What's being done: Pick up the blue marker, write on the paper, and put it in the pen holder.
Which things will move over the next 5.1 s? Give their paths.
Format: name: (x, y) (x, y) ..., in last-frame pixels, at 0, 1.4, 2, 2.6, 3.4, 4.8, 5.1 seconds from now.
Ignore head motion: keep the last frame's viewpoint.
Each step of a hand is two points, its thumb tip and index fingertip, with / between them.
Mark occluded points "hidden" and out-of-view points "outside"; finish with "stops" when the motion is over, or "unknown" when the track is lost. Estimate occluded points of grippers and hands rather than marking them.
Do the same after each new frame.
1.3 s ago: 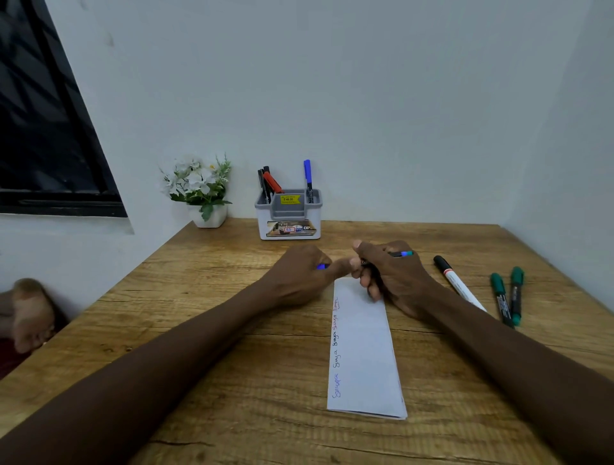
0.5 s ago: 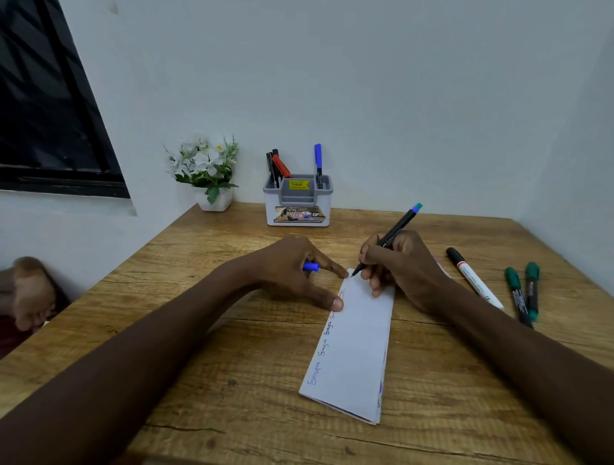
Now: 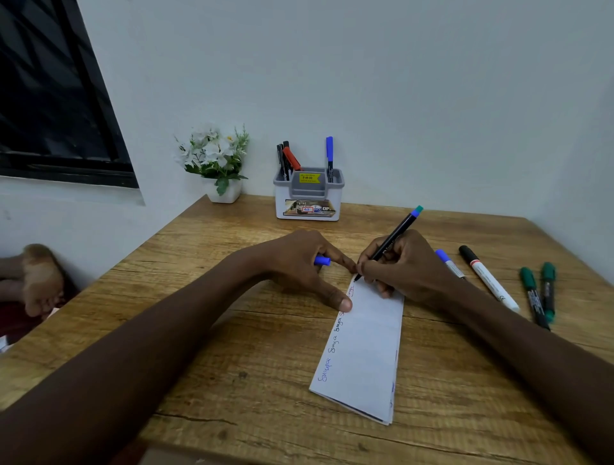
blue marker with black barrel: (390, 242) (391, 237) (393, 236) (404, 238) (389, 240) (360, 230) (316, 168)
blue marker cap: (322, 261) (323, 260) (324, 260) (322, 252) (320, 243) (325, 214) (286, 150)
left hand: (346, 297)/(358, 265) (349, 296)/(359, 265) (351, 301)/(359, 264) (338, 232)/(345, 256) (341, 247)/(348, 241) (342, 217)/(336, 214) (300, 156)/(293, 152)
right hand: (363, 265)/(362, 269) (366, 260)/(364, 263) (366, 258)/(366, 262) (366, 245)/(377, 243) (376, 239)/(373, 244) (371, 239)/(366, 230) (362, 251)/(363, 231)

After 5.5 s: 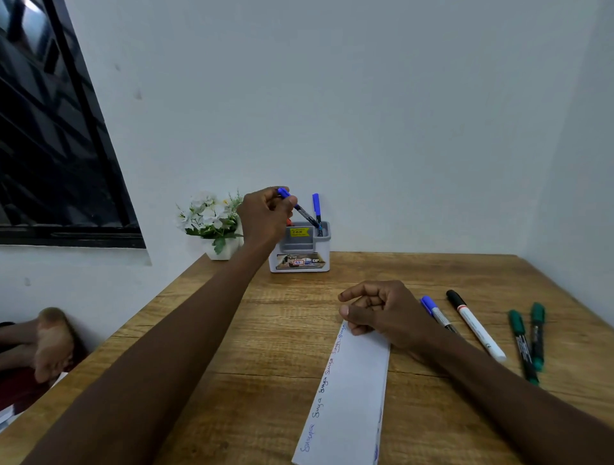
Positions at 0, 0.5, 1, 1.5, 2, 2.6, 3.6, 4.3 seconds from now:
blue marker with black barrel: (301, 210) (325, 222) (322, 218) (327, 217) (324, 212) (318, 216) (317, 225) (317, 225)
blue marker cap: (285, 195) (309, 207) (323, 214) (327, 214) (323, 201) (318, 204) (317, 215) (317, 215)
left hand: (292, 201)/(287, 195) (322, 215)/(322, 213) (331, 221)/(325, 210) (327, 220)/(323, 215) (327, 204)/(321, 204) (319, 209)/(311, 202) (281, 195)/(284, 203) (286, 218)/(287, 212)

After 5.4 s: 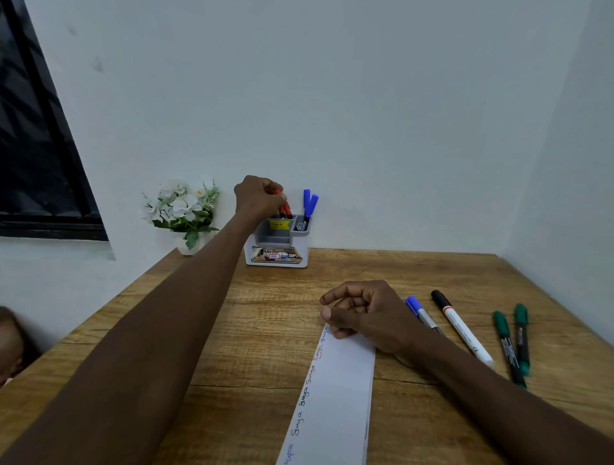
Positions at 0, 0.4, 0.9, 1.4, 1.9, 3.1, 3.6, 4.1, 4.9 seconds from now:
blue marker with black barrel: (310, 211) (310, 211) (310, 211) (310, 211) (310, 211) (310, 211) (305, 226) (304, 210) (303, 208)
blue marker cap: (313, 204) (313, 204) (313, 204) (313, 204) (313, 204) (313, 204) (305, 226) (305, 200) (304, 199)
red marker: (285, 204) (282, 205) (282, 198) (288, 200) (298, 201) stops
red marker: hidden hidden (273, 194) (277, 197) (284, 200) (293, 201) stops
left hand: (281, 199)/(278, 192) (286, 206)/(277, 201) (276, 197)/(282, 186) (289, 201)/(277, 189) (283, 203)/(282, 193) (303, 211)/(299, 211) (299, 227)/(309, 222) (304, 208)/(299, 209) (302, 209)/(294, 211)

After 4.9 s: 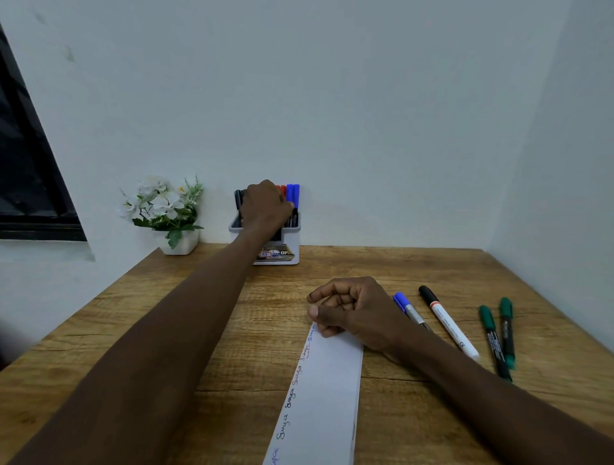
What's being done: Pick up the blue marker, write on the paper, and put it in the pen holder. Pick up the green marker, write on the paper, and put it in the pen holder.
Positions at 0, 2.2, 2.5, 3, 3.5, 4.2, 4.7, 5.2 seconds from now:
folded white paper: (321, 399) (321, 399) (321, 399) (321, 399) (322, 406) (304, 359) stops
green marker with black barrel: (508, 332) (409, 249) (342, 279) (371, 299) (359, 286) (310, 341) (302, 351) (301, 351)
green marker cap: (506, 308) hidden hidden hidden (269, 334) (238, 330) stops
left hand: (289, 206)/(280, 208) (379, 253)/(386, 249) (318, 276)/(320, 282) (347, 285)/(304, 311) (304, 366)/(315, 334) (278, 364)/(299, 331) (275, 365)/(299, 330) (273, 364)/(299, 329)
right hand: (311, 310)/(311, 301) (323, 305)/(320, 297) (325, 281)/(323, 302) (345, 265)/(358, 298) (350, 259)/(333, 276) (295, 364)/(293, 364) (284, 373)/(286, 375) (286, 376)/(288, 378)

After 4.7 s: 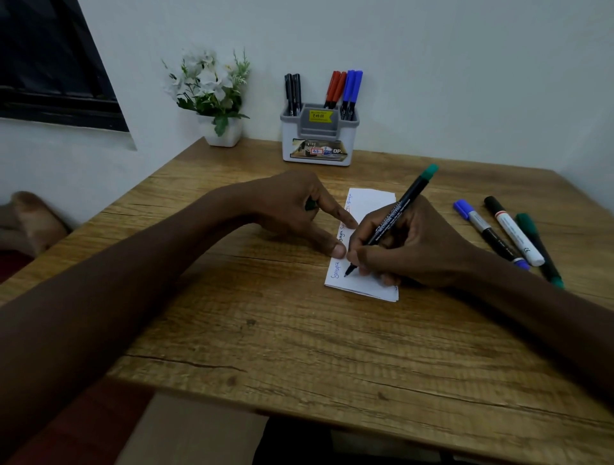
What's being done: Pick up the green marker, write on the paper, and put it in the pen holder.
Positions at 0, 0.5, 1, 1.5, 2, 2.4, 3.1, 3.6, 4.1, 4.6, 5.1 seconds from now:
green marker with black barrel: (392, 220) (390, 221) (390, 216) (390, 213) (390, 210) (390, 208) (419, 184) (424, 182) (411, 182) (418, 180) (381, 192)
green marker cap: (311, 204) (311, 204) (311, 204) (311, 202) (311, 201) (311, 202) (321, 191) (327, 183) (319, 182) (321, 181) (335, 186)
left hand: (343, 244)/(361, 220) (340, 243)/(360, 220) (339, 243)/(358, 220) (344, 242)/(360, 219) (345, 243)/(361, 218) (343, 243)/(361, 219) (337, 173)/(333, 190) (348, 195)/(362, 191) (344, 192)/(349, 185) (343, 196)/(350, 190) (355, 204)/(357, 191)
right hand: (353, 251)/(353, 254) (353, 255)/(354, 257) (352, 249)/(353, 251) (354, 246)/(356, 249) (355, 242)/(356, 247) (356, 239)/(357, 245) (377, 195)/(387, 199) (419, 176)/(404, 184) (399, 176)/(391, 186) (416, 172)/(403, 181) (388, 199)/(379, 200)

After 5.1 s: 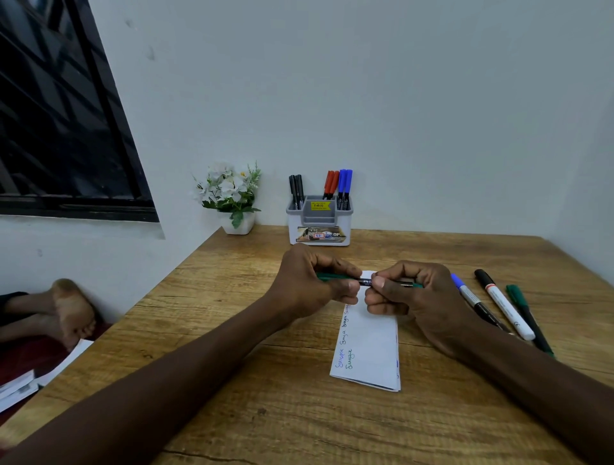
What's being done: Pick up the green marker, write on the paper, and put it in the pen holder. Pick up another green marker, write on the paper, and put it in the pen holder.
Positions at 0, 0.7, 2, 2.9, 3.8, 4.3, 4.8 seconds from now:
green marker with black barrel: (370, 281) (301, 183) (323, 190) (336, 198) stops
green marker cap: (331, 276) (277, 174) (319, 167) (339, 185) stops
green marker with black barrel: (530, 319) (530, 319) (530, 319) (530, 319) (530, 328) (501, 281) (425, 276)
left hand: (352, 288)/(353, 276) (292, 179)/(289, 175) (328, 175)/(325, 172) (345, 202)/(345, 196) (504, 286)/(539, 295) (456, 246)/(472, 244) (378, 277)/(387, 264)
right hand: (378, 285)/(372, 284) (372, 276)/(369, 264) (364, 286)/(361, 275) (363, 289)/(360, 280) (388, 302)/(383, 283) (368, 288)/(367, 284) (394, 241)/(384, 295)

